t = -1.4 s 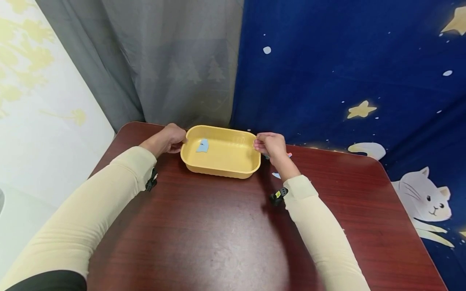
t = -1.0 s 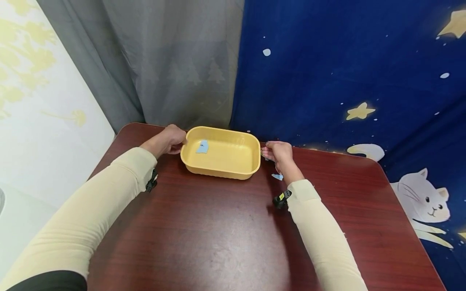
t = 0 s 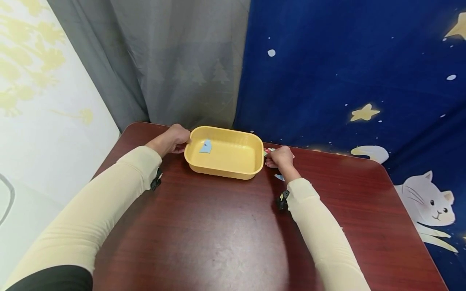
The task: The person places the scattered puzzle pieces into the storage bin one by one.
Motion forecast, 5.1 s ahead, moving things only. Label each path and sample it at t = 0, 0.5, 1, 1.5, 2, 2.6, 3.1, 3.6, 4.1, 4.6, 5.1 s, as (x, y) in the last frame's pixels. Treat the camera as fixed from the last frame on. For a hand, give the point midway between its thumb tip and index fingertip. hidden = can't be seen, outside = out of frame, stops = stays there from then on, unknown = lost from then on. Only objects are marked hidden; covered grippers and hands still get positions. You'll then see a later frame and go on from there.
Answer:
green and red puzzle piece: (267, 152) (267, 152) (268, 152) (270, 150) (276, 147) (270, 141) (249, 140) (234, 143) (227, 149) (225, 152) (219, 151)
right hand: (264, 157) (265, 157) (264, 158) (269, 155) (275, 150) (270, 141) (249, 139) (234, 145) (227, 153) (225, 155) (220, 152)

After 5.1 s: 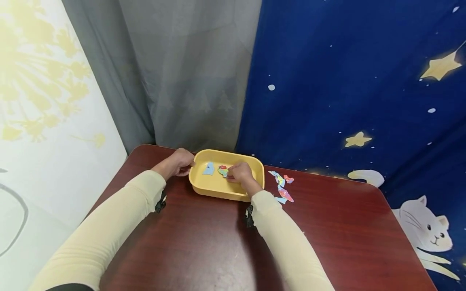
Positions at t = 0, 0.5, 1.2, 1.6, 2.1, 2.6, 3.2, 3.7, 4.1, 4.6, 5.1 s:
right hand: (223, 172) (221, 172) (227, 167) (241, 159) (262, 155) (275, 168) (278, 180) (276, 182) (278, 181) (279, 180) (278, 172)

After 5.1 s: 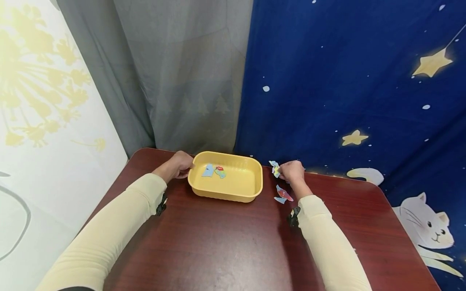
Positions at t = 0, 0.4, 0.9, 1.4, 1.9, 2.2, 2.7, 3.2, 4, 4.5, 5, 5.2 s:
blue and yellow puzzle piece: (275, 169) (269, 164) (255, 162) (242, 165) (236, 168) (233, 171) stops
right hand: (277, 172) (269, 165) (255, 163) (243, 167) (237, 169) (235, 174) (234, 174) (234, 173) (243, 163) (266, 158) (280, 168) (282, 173)

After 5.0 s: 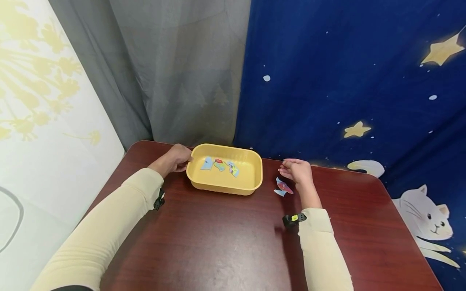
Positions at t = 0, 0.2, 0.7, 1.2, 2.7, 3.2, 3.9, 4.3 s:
pink puzzle piece: (285, 187) (285, 187) (285, 187) (283, 185) (287, 173) (280, 166) (258, 155) (249, 158)
right hand: (280, 162) (282, 167) (282, 179) (281, 187) (283, 175) (277, 166) (258, 157) (250, 158)

